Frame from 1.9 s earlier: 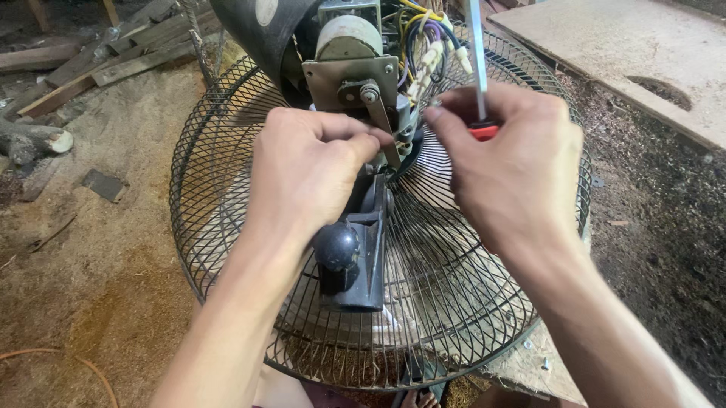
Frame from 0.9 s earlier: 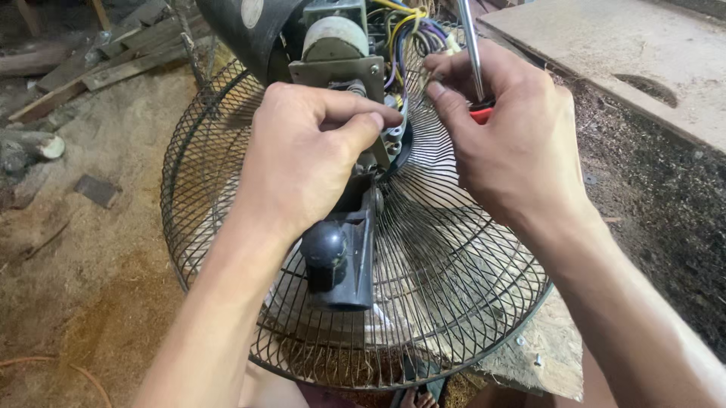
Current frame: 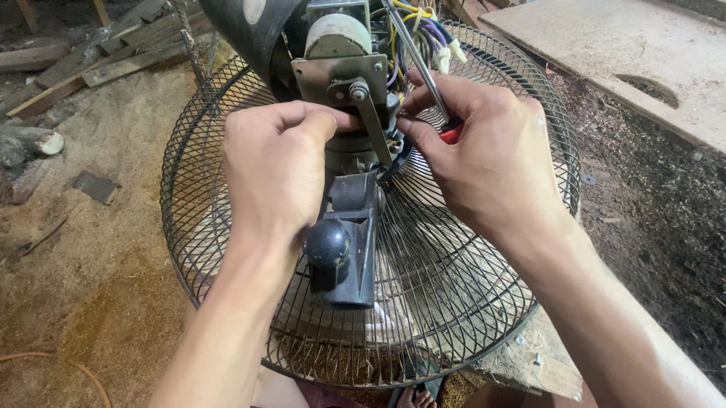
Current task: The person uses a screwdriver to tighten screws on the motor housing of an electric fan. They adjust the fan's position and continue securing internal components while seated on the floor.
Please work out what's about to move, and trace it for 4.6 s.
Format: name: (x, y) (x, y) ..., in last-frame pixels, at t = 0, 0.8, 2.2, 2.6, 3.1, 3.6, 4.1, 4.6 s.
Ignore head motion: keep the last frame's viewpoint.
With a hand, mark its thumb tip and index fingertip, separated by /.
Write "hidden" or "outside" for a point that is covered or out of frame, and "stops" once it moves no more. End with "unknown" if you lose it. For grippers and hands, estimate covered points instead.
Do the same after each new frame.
red-handled screwdriver: (449, 127) (447, 129) (447, 128) (443, 130) (440, 129) stops
small metal screw: (400, 118) (404, 115) (395, 131) stops

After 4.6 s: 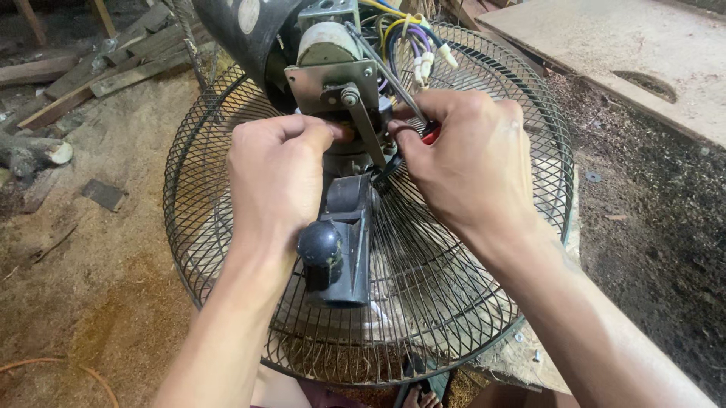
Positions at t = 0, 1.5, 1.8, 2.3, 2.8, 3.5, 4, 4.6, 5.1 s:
red-handled screwdriver: (430, 131) (460, 105) (389, 27) (446, 59) (401, 36) (401, 18) (405, 9) (407, 12) (406, 16)
left hand: (324, 135)/(338, 129) (350, 67)/(373, 80) (278, 55)/(296, 81) (418, 104)/(440, 111) (395, 87)/(411, 80) (402, 59)/(398, 47) (405, 55)/(401, 42) (412, 52)/(407, 37) (403, 59)/(404, 42)
right hand: (400, 123)/(404, 122) (449, 119)/(471, 70) outside outside (405, 5)/outside outside outside outside outside

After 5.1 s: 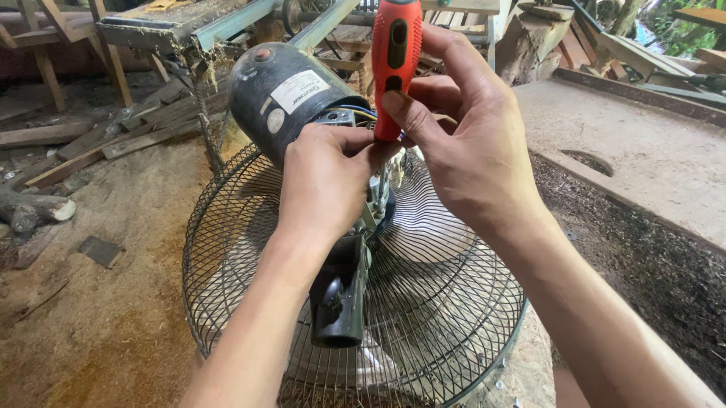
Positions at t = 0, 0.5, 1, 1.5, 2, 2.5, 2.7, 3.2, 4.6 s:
red-handled screwdriver: (389, 119) (382, 102) (389, 100) (379, 93) (362, 94) (361, 107) (361, 105) (368, 123) (366, 120)
left hand: (388, 144)/(389, 131) (379, 142)/(379, 97) (401, 78)/(380, 67) (395, 102)/(389, 90) (351, 124)/(367, 72) (379, 125)/(368, 110) (382, 131)/(369, 113) (371, 154)/(391, 156) (370, 169)/(387, 163)
right hand: (388, 100)/(402, 29) (362, 122)/(384, 92) (378, 122)/(383, 98) (373, 139)/(378, 111) (385, 72)/(374, 20) (356, 85)/outside (337, 65)/outside (356, 8)/(379, 11) (342, 15)/(336, 39)

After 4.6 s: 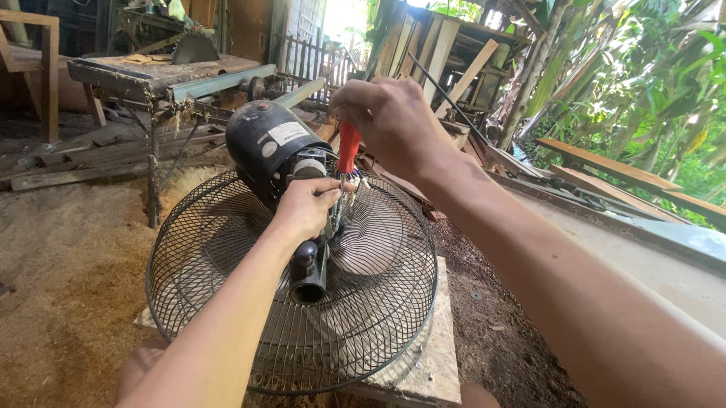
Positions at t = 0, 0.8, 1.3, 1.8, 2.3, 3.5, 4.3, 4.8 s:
red-handled screwdriver: (346, 159) (352, 162) (357, 161) (351, 166) (362, 165) (353, 165) stops
right hand: (349, 102)/(340, 112) (348, 109)/(360, 120) (352, 125)/(366, 124) (340, 119)/(361, 129) (357, 118)/(372, 127) (350, 110)/(349, 123) (340, 121)/(347, 115) (342, 133)/(365, 129)

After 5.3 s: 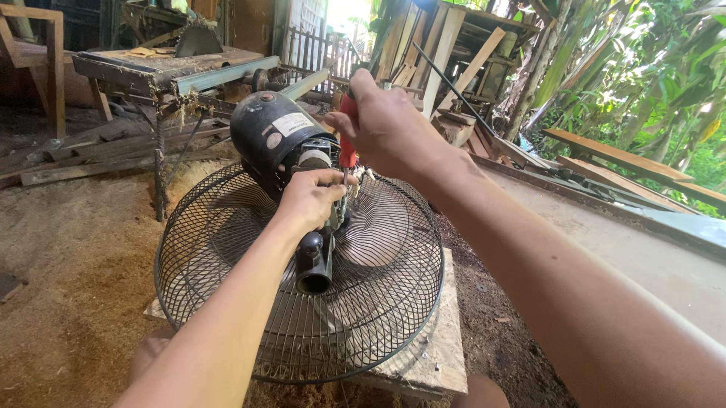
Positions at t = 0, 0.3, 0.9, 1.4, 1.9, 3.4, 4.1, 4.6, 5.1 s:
right hand: (331, 118)/(354, 113) (341, 111)/(335, 106) (359, 124)/(375, 122) (351, 122)/(380, 134) (355, 112)/(375, 124) (347, 115)/(368, 121) (351, 115)/(368, 114) (345, 112)/(368, 115) (349, 100)/(360, 111)

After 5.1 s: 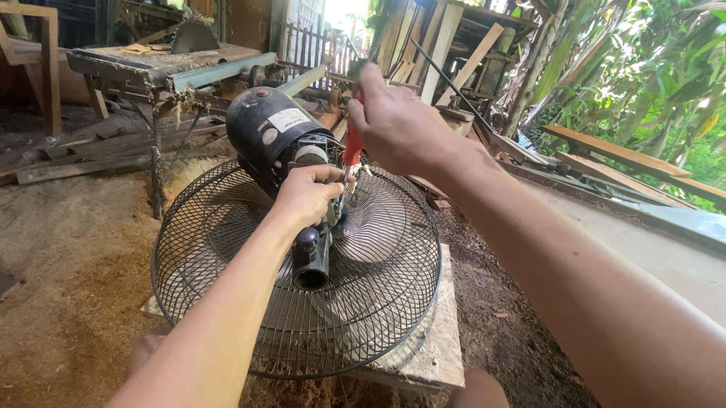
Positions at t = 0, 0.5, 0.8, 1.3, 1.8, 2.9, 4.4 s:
right hand: (345, 92)/(356, 102) (358, 114)/(380, 121) (355, 117)/(377, 116) (354, 125)/(373, 142) (348, 136)/(378, 153) (343, 137)/(364, 141) (363, 172)/(390, 155)

